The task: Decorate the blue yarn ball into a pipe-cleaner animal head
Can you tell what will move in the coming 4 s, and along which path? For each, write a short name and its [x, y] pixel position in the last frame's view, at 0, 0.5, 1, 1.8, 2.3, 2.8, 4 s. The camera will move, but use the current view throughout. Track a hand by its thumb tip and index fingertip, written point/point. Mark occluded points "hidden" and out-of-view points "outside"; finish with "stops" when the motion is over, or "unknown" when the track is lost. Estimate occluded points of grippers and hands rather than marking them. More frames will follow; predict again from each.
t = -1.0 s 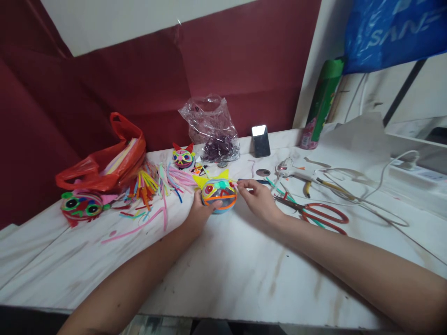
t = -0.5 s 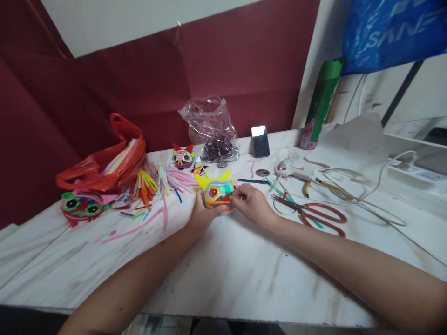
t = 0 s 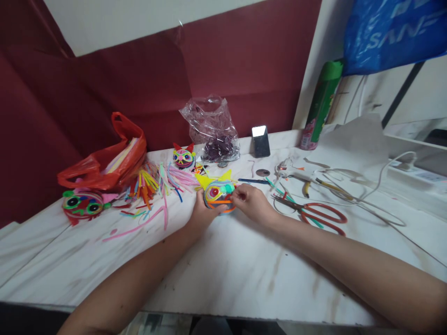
left hand: [227, 206]/[210, 190] [226, 206]/[211, 191] [224, 203]/[209, 189] [223, 204]/[210, 191] [224, 204]/[210, 191] [222, 202]/[209, 190] [213, 197]/[204, 186]
right hand: [234, 198]/[235, 203] [233, 197]/[234, 202] [242, 188]/[243, 193] [234, 199]/[224, 195] [234, 200]/[223, 196] [243, 191]/[235, 190] [303, 185]/[294, 184]

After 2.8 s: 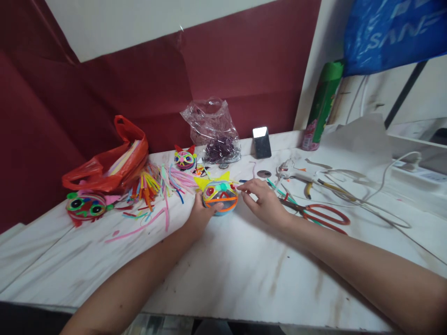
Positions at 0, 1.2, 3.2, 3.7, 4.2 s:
long green pipe cleaner: [293, 201] [293, 201] [270, 180] stops
left hand: [223, 204]/[210, 191] [214, 198]/[205, 188] stops
right hand: [244, 192]/[236, 192] [305, 186]/[296, 185] [280, 195]/[280, 197] [281, 192]/[280, 196] [278, 195]/[279, 199]

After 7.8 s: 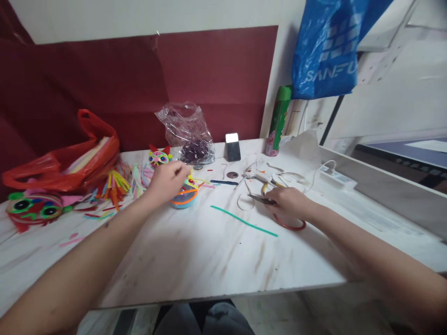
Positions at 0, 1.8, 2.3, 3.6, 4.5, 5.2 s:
red-handled scissors: [279, 209] [270, 212] stops
white hot glue gun: [256, 173] [259, 155] [222, 189] [221, 196] [217, 197] [213, 199]
left hand: [190, 170]/[189, 181] [160, 211]/[160, 204] [166, 181]/[170, 180] [176, 192]/[174, 198] [178, 193]/[178, 198] [162, 193]/[160, 200]
right hand: [267, 204]/[268, 205] [254, 163]/[252, 164] [218, 196]/[213, 201] [216, 204]/[213, 205] [213, 204]/[210, 207] [211, 207]/[206, 209]

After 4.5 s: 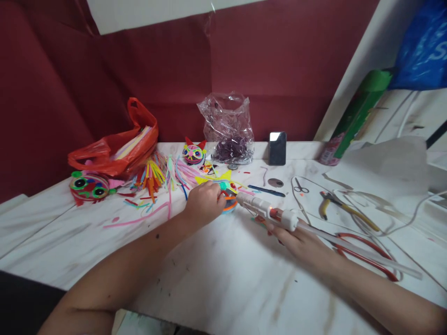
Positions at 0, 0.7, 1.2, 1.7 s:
left hand: [218, 195]/[216, 200] [202, 193]/[200, 201] [215, 202]/[206, 183] [224, 204]/[214, 185]

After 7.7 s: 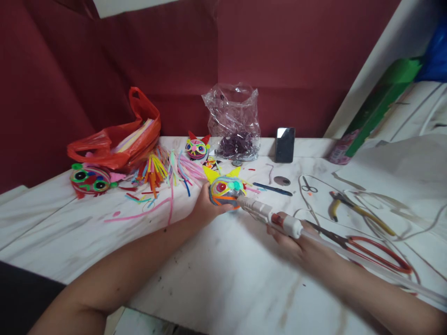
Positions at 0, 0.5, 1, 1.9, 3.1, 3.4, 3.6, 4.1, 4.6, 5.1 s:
white hot glue gun: [272, 217] [274, 214] [276, 211] [279, 211] [286, 194] stops
small red pipe-cleaner piece: hidden hidden hidden hidden hidden [212, 215] [225, 210] [228, 215] [232, 180] [232, 182]
left hand: [234, 207]/[218, 186] [233, 206]/[218, 185] [233, 206]/[219, 186] [231, 204]/[217, 186] [207, 209]/[203, 213] [209, 213]/[210, 217] [216, 211]/[218, 216] [225, 217]/[224, 222] [220, 199]/[219, 180] [220, 203]/[225, 186]

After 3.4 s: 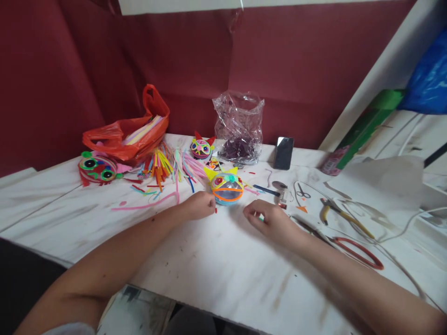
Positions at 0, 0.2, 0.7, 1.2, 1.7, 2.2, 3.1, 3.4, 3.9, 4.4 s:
small red pipe-cleaner piece: [216, 210] [230, 205] [235, 208] [238, 179] [237, 181] [238, 182] [238, 187] [241, 187] hidden hidden
left hand: [213, 208]/[214, 211] [222, 206]/[224, 210] [232, 210]/[231, 214] [225, 196]/[226, 178] [224, 200]/[230, 184] [225, 200]/[231, 185] [224, 201]/[232, 185] [225, 201]/[233, 185] [224, 201]/[230, 183] [197, 173]/[200, 181]
right hand: [248, 214]/[244, 217] [241, 211]/[239, 215] [235, 207]/[237, 214] [235, 182]/[240, 187] [236, 187]/[239, 192] [240, 186]/[240, 190] [241, 188]/[242, 190] [240, 188]/[244, 191] [259, 181]/[258, 180] [255, 188]/[250, 186]

